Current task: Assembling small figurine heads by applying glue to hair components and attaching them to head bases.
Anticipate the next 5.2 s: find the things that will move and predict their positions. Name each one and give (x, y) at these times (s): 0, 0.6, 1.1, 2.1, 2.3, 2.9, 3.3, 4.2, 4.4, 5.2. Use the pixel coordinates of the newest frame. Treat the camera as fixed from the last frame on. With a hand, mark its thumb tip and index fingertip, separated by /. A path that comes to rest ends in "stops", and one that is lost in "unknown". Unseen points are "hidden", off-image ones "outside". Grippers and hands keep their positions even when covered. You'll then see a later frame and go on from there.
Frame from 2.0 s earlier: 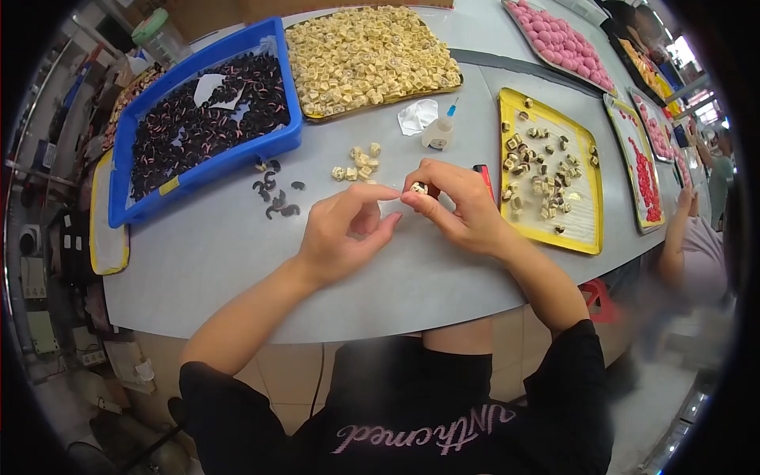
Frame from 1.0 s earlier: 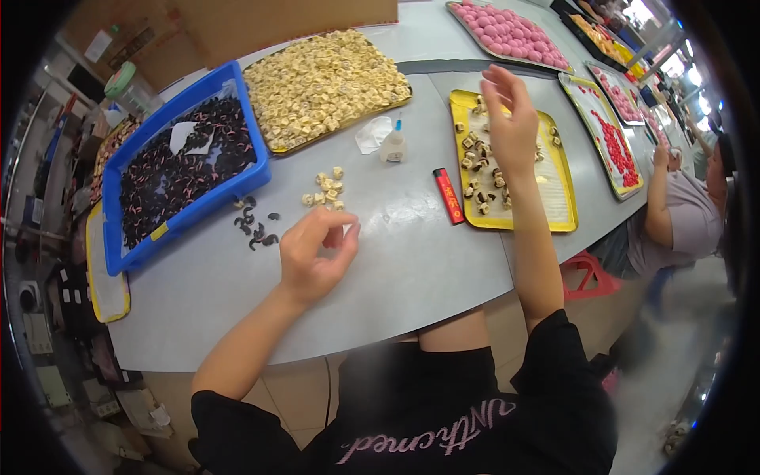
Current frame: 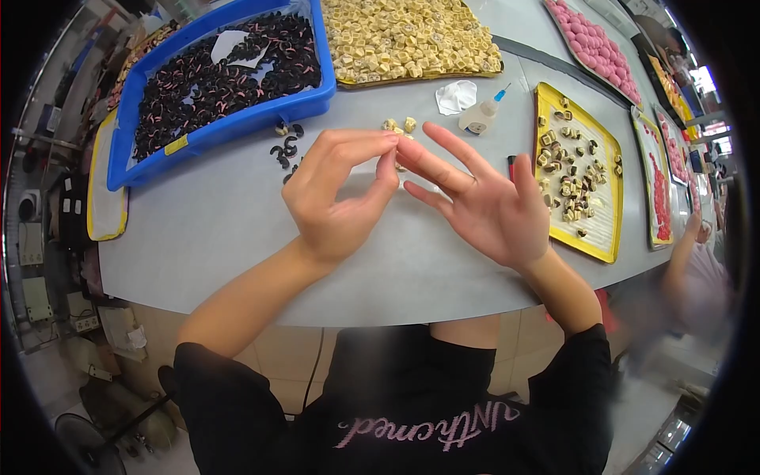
small glue bottle with blue nozzle: (479, 116) (479, 116) (479, 116) (486, 107) (498, 99) (500, 92) (500, 86) (536, 103) (536, 108) (516, 125)
left hand: (385, 153)/(388, 139) (393, 163)/(393, 146) (381, 159)/(385, 150) (254, 85)/(256, 83) (261, 154)/(255, 144) (275, 184)/(270, 171) (280, 181)/(280, 169) (454, 206)/(459, 189) (460, 199)/(456, 184) (464, 203)/(459, 179)
right hand: (537, 144)/(425, 127) (519, 205)/(447, 117) (519, 227)/(441, 123) (473, 116)/(487, 104) (479, 109)/(491, 98) (478, 101)/(491, 91) (480, 100)/(486, 86) (548, 100)/(519, 89) (551, 103)/(525, 96) (533, 104)/(503, 101)

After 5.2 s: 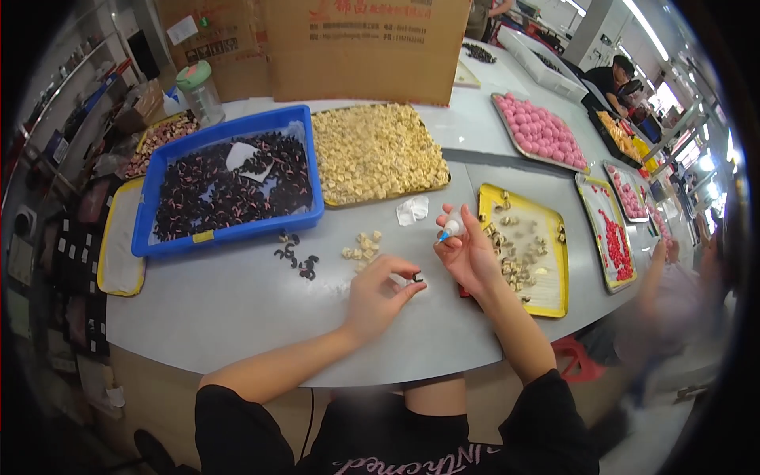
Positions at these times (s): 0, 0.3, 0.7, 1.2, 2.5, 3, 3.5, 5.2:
left hand: (419, 289)/(413, 272) (419, 285)/(399, 256) stops
right hand: (469, 206)/(446, 207) (464, 201)/(445, 202) (455, 207)/(438, 207) (454, 209)/(438, 206) (450, 213)/(435, 207) (450, 212)/(436, 206) (452, 212)/(438, 206) (457, 210)/(446, 201)

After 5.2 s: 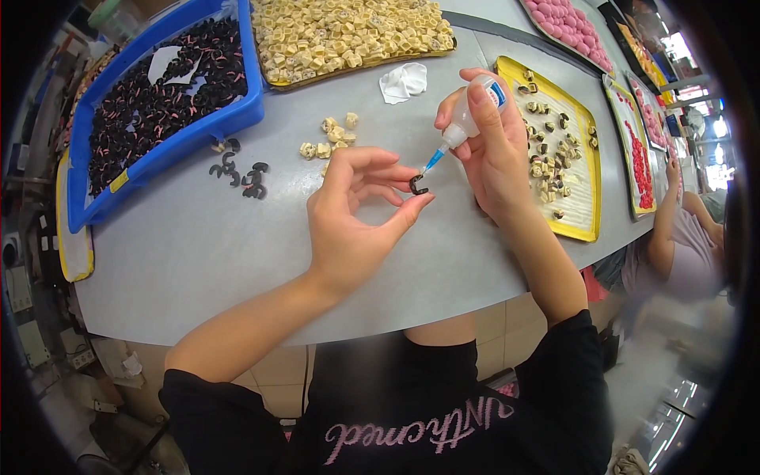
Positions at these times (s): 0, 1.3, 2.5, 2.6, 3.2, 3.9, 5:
small glue bottle with blue nozzle: (467, 116) (452, 80) (430, 97) stops
black curved hair piece: hidden (406, 174) (453, 242) (452, 242) (424, 228) (349, 171) (396, 155)
cream figurine head base: hidden hidden hidden hidden hidden (399, 130) (401, 158)
right hand: (480, 84)/(458, 73) (451, 92)/(471, 74) (361, 176)/(353, 161) (359, 177)/(354, 163) (360, 184)/(356, 166) (410, 141)/(399, 129) (411, 155)/(406, 151)

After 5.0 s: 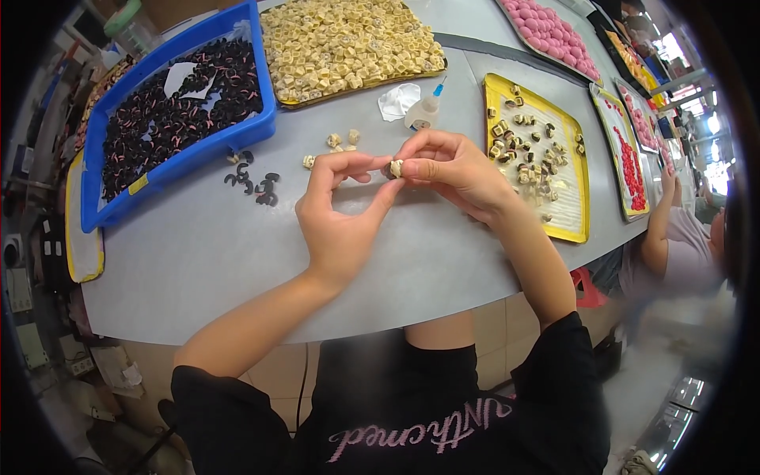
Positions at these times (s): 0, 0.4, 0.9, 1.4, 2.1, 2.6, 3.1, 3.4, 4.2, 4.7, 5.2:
black curved hair piece: (393, 165) (392, 171) (394, 174) (398, 179) (434, 252) (428, 256) (421, 260) (419, 257) (411, 218) (406, 196) (412, 222)
cream figurine head base: (398, 169) (398, 171) (401, 174) (403, 178) (438, 253) (431, 252) (427, 259) (427, 256) (412, 213) (401, 190) (413, 214)
left hand: (398, 183)/(369, 162) (399, 185)/(371, 163) (402, 188)/(373, 167) (405, 192)/(378, 172) (434, 263)/(428, 258) (436, 266)/(434, 259) (431, 261)/(428, 246) (429, 255)/(427, 238) (405, 223)/(401, 203) (399, 207)/(388, 183) (402, 226)/(399, 200)
right hand: (407, 165)/(402, 162) (408, 166)/(402, 157) (412, 169)/(407, 147) (411, 174)/(412, 149) (451, 270)/(431, 188) (441, 276)/(429, 195) (436, 269)/(429, 198) (437, 266)/(429, 198) (420, 221)/(417, 168) (415, 183)/(411, 163) (427, 228)/(412, 174)

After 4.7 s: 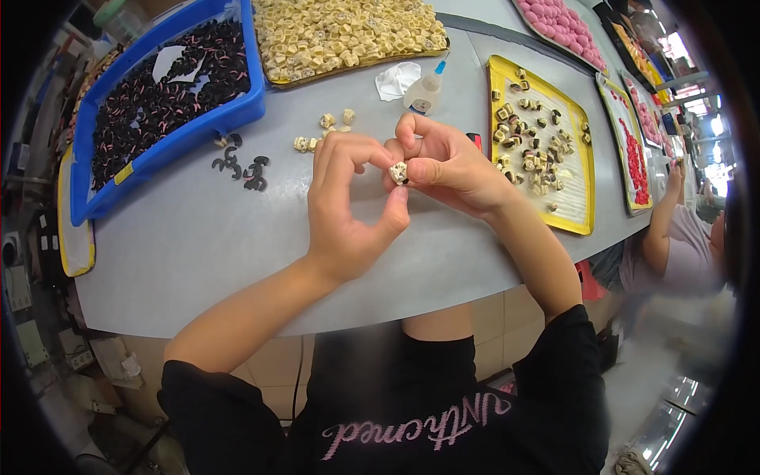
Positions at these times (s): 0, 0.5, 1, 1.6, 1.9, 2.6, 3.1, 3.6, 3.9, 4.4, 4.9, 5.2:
black curved hair piece: (404, 180) (410, 209) (417, 240) (416, 246) (414, 247) (413, 245) hidden hidden hidden (400, 180) (402, 176) hidden
cream figurine head base: (399, 173) (411, 200) (424, 240) (424, 246) (422, 247) (422, 245) (409, 210) (396, 186) (396, 188) (395, 176) stops
left hand: (396, 192)/(385, 166) (400, 213)/(396, 184) (411, 243)/(417, 230) (415, 246)/(417, 234) (414, 247)/(415, 235) (413, 246)/(414, 233) (404, 217)/(398, 195) (391, 201)/(382, 173) (393, 200)/(383, 177) (400, 190)/(384, 167) (403, 189)/(387, 168) (399, 185)/(388, 162)
right hand: (414, 166)/(409, 145) (427, 215)/(411, 156) (444, 258)/(419, 186) (440, 267)/(418, 191) (439, 265)/(417, 192) (438, 263)/(420, 189) (423, 223)/(413, 166) (406, 193)/(410, 154) (404, 196)/(409, 155) (406, 166)/(409, 154) (403, 157)/(407, 154) (405, 166)/(405, 151)

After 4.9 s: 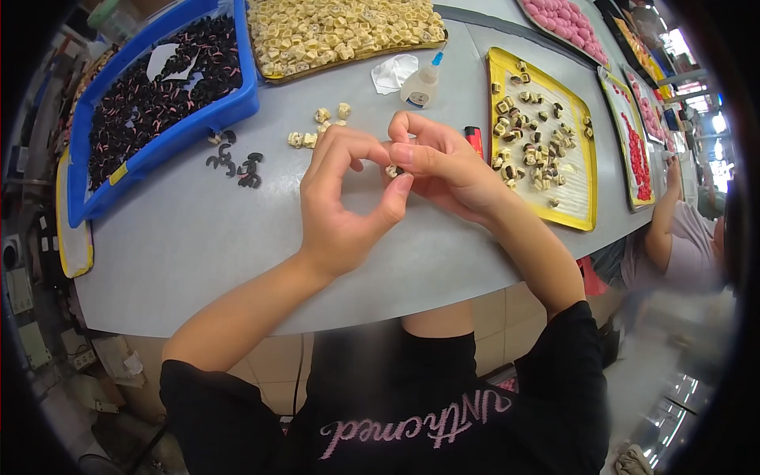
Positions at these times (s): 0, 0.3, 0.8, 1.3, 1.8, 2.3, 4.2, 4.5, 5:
small glue bottle with blue nozzle: (420, 85) (420, 85) (420, 85) (420, 85) (420, 85) (420, 85) (397, 67) stops
left hand: (401, 184)/(384, 163) (397, 180)/(384, 157) (389, 183)/(377, 150) (385, 177)/(340, 161) (369, 181)/(332, 168) (362, 172)/(344, 158) (243, 183)/(237, 170) (248, 172)/(243, 163) (221, 158)/(221, 154)
right hand: (399, 151)/(404, 148) (401, 161)/(402, 145) (516, 52)/(540, 58) (539, 113)/(487, 32) (477, 183)/(384, 107) (482, 196)/(415, 94) (406, 83)/(421, 69) stops

